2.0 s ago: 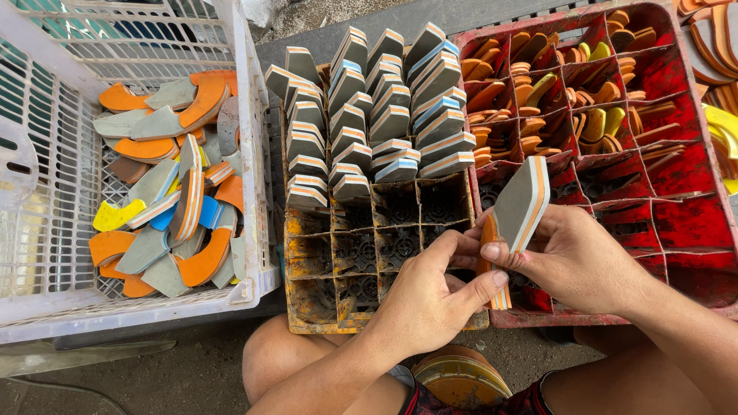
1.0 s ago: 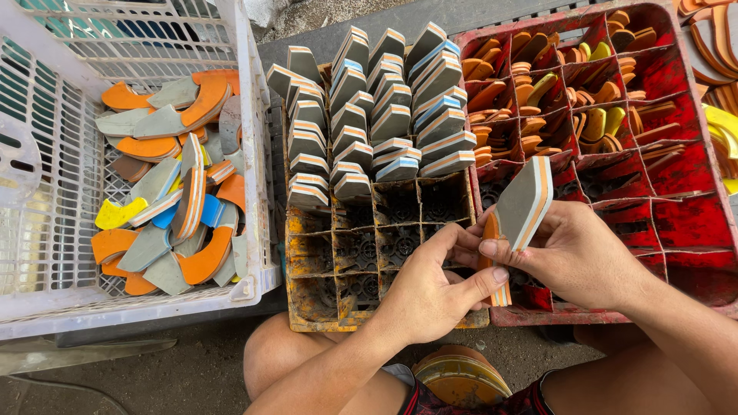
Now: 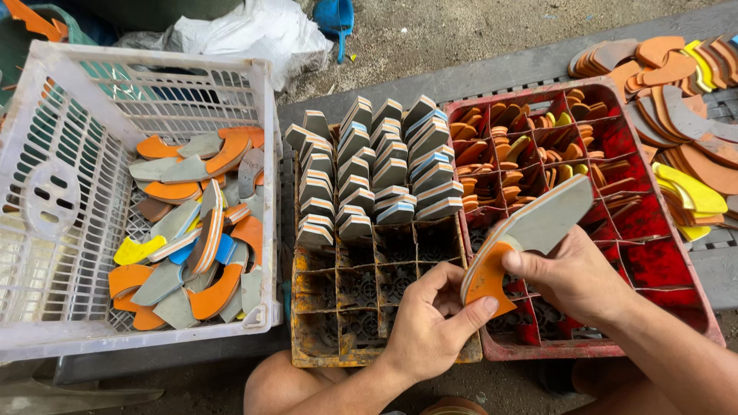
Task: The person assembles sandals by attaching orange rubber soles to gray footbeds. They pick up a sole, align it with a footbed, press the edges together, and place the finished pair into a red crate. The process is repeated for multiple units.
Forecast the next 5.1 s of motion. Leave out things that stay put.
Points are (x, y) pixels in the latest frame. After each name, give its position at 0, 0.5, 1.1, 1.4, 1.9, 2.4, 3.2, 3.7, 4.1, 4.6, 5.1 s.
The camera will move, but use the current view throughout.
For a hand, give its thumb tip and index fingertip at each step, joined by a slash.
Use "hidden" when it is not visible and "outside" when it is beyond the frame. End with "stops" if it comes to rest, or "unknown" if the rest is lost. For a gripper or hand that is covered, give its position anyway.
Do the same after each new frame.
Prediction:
gray foam piece with orange end: (519, 240) (500, 247) (489, 248) (483, 265) (472, 251) (473, 254) (469, 254) (468, 249) (478, 249) (484, 249) (503, 275)
left hand: (491, 304)/(483, 293) (511, 347)/(511, 294) (508, 341)/(489, 290) (485, 310)/(499, 277) (488, 326)/(489, 266) (497, 332)/(491, 291) (458, 325)/(485, 284) (465, 321)/(489, 284) (495, 339)/(494, 272) (501, 343)/(491, 280) (488, 352)/(510, 315)
right hand: (507, 256)/(492, 238) (522, 263)/(493, 226) (506, 268)/(505, 259) (497, 257)/(492, 253) (493, 283)/(488, 266) (496, 281)/(488, 269) (500, 335)/(478, 290) (503, 361)/(486, 292) (495, 295)/(499, 293) (502, 301)/(506, 298) (496, 286)/(479, 276)

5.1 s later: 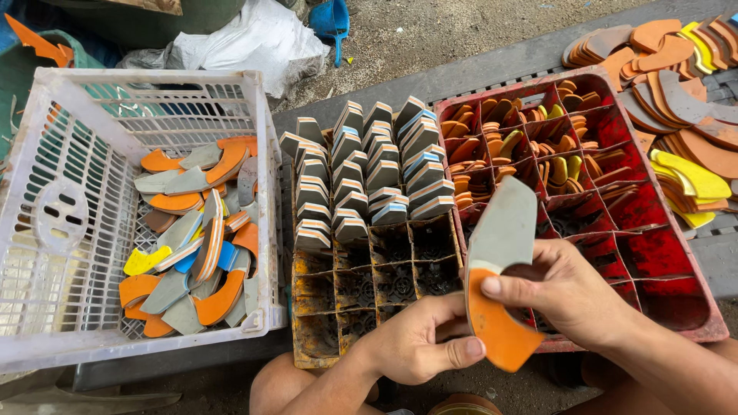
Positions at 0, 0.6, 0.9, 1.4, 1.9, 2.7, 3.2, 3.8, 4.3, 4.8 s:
gray foam piece with orange end: (498, 271) (502, 288) (477, 279) (474, 278) (517, 285) (506, 284) (539, 295) (145, 228) (160, 225) (160, 225)
left hand: (481, 348)/(506, 311) (471, 319)/(492, 354) (471, 308)/(511, 312) (474, 300)/(498, 339) (493, 263)/(540, 317) (476, 261)/(527, 318) (511, 286)/(535, 302) (272, 175)/(294, 192) (419, 256)/(395, 251) (391, 249)/(373, 247)
right hand: (491, 282)/(476, 273) (502, 306)/(469, 271) (485, 298)/(466, 284) (480, 297)/(470, 283) (562, 244)/(489, 255) (537, 242)/(497, 266) (570, 281)/(514, 278) (706, 147)/(698, 152) (660, 211)/(651, 205) (626, 194)/(673, 203)

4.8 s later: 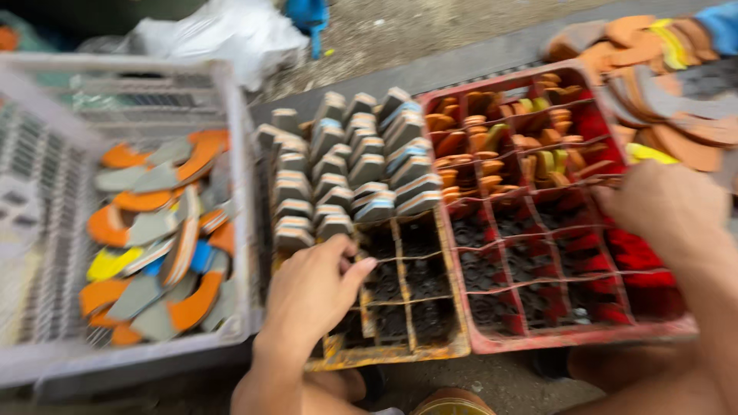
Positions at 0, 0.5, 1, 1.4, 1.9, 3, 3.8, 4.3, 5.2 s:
gray layered foam piece: (334, 228) (334, 228) (334, 228) (306, 253) (319, 241) (376, 298) (380, 298) (447, 316) (474, 258)
curved orange rubber piece: hidden hidden (530, 235) (522, 281) (481, 283) (417, 330) (413, 341) (457, 368) (462, 295)
left hand: (370, 262)/(351, 260) (333, 275)/(316, 277) (339, 245)/(292, 251) (327, 258)/(290, 267) (330, 245)/(311, 236) (304, 271)/(377, 274) (310, 267)/(389, 274) (387, 272)/(435, 243) (471, 300)/(486, 298)
right hand: (596, 198)/(639, 206) (584, 183)/(593, 198) (556, 221)/(541, 226) (527, 246)/(531, 258) (486, 277)/(472, 260) (419, 359)/(407, 326) (417, 373)/(413, 330) (456, 310)/(457, 292) (462, 272)/(467, 256)

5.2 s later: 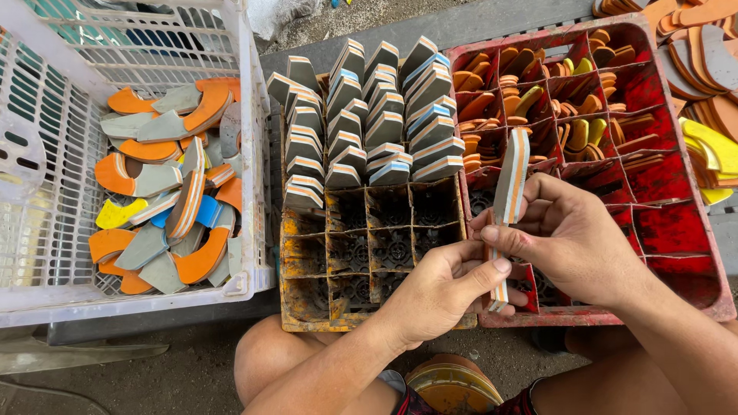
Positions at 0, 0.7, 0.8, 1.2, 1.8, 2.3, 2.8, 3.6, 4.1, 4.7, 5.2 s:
gray layered foam piece: (506, 219) (501, 224) (500, 225) (504, 218) (556, 217) (521, 227) (511, 240) (486, 237) (475, 234) (475, 235) (467, 236)
curved orange rubber piece: (490, 256) (487, 258) (486, 259) (485, 245) (511, 271) (496, 254) (493, 252) hidden hidden hidden hidden
left hand: (501, 261)/(516, 262) (499, 265)/(516, 259) (499, 265)/(517, 259) (497, 263)/(511, 255) (509, 278)/(516, 246) (511, 289)/(527, 264) (508, 292)/(523, 267) (498, 274)/(499, 247) (490, 268)/(493, 238) (494, 268)/(494, 245) (483, 270)/(484, 243)
right hand: (494, 232)/(501, 216) (490, 238)/(500, 227) (490, 238)/(500, 229) (492, 235)/(491, 215) (505, 241)/(493, 225) (502, 252)/(506, 198) (496, 257)/(484, 231) (597, 215)/(606, 183) (662, 198)/(672, 184) (690, 199)/(683, 195) (708, 198)/(706, 198)

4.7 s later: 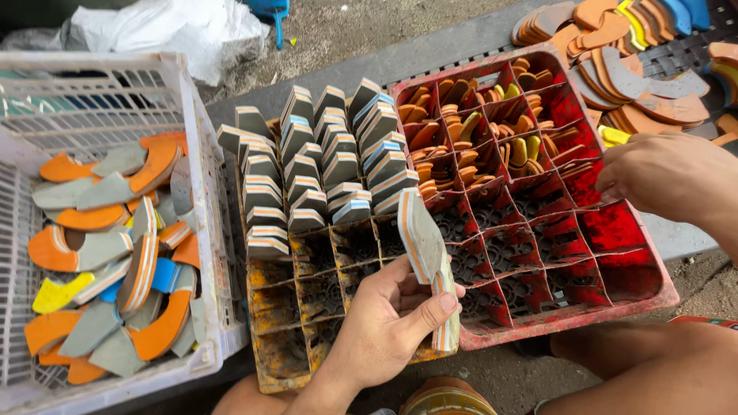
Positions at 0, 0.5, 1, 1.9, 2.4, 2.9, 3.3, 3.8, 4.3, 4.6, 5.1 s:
gray layered foam piece: (430, 265) (422, 266) (415, 267) (421, 254) (435, 256) (416, 253) (407, 250) (430, 256) (424, 251) stops
curved orange rubber piece: hidden hidden hidden (527, 278) (498, 253) (474, 292) (464, 277) (458, 288) (451, 288) stops
left hand: (451, 297)/(449, 271) (441, 300)/(440, 270) (434, 302)/(434, 277) (426, 279)/(446, 265) (440, 285)/(451, 266) (427, 285)/(439, 260) (414, 274)/(435, 275) (431, 286)/(439, 256) (430, 284)/(435, 251) stops
right hand: (616, 197)/(610, 194) (629, 195)/(628, 195) (610, 193)/(588, 182) (548, 221)/(555, 225) (514, 253)/(505, 216) (476, 271)/(452, 247) (459, 280)/(464, 242) (454, 280)/(451, 243) (450, 280)/(444, 248) (452, 276)/(443, 246) (451, 273)/(443, 246)

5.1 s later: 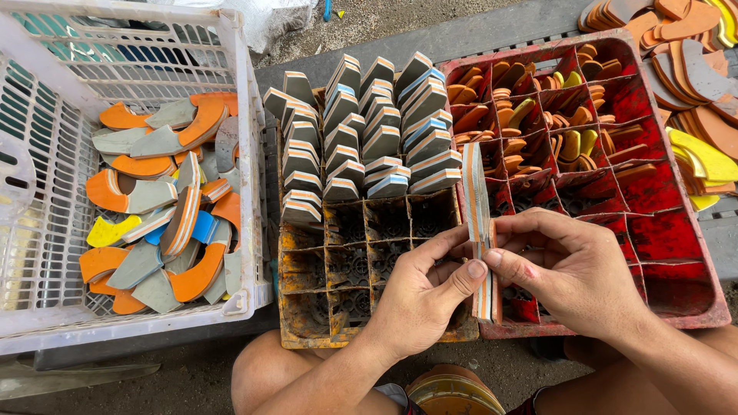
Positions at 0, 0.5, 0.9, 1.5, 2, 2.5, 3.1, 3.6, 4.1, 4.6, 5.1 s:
gray layered foam piece: (479, 231) (477, 230) (478, 228) (459, 224) (458, 224) (453, 223) (452, 227) (481, 266) (480, 256) (510, 203) (520, 208)
curved orange rubber piece: (496, 272) (494, 273) (492, 269) (481, 264) (480, 265) (474, 263) (473, 262) (491, 291) (491, 284) (516, 255) hidden
left hand: (482, 265)/(487, 229) (480, 266)/(486, 230) (482, 262)/(481, 221) (473, 263)/(478, 220) (468, 262)/(476, 233) (461, 258)/(465, 227) (466, 264)/(467, 230) (488, 291)/(475, 220) (487, 291)/(475, 220) (491, 281)/(493, 254) (525, 323)/(498, 251)
right hand: (499, 258)/(492, 230) (497, 256)/(490, 228) (491, 252)/(487, 226) (488, 330)/(485, 217) (486, 330)/(484, 266) (486, 328)/(474, 292) (486, 335)/(472, 290) (500, 284)/(493, 250) (497, 277)/(491, 252) (520, 229)/(544, 207) (550, 242)/(541, 224)

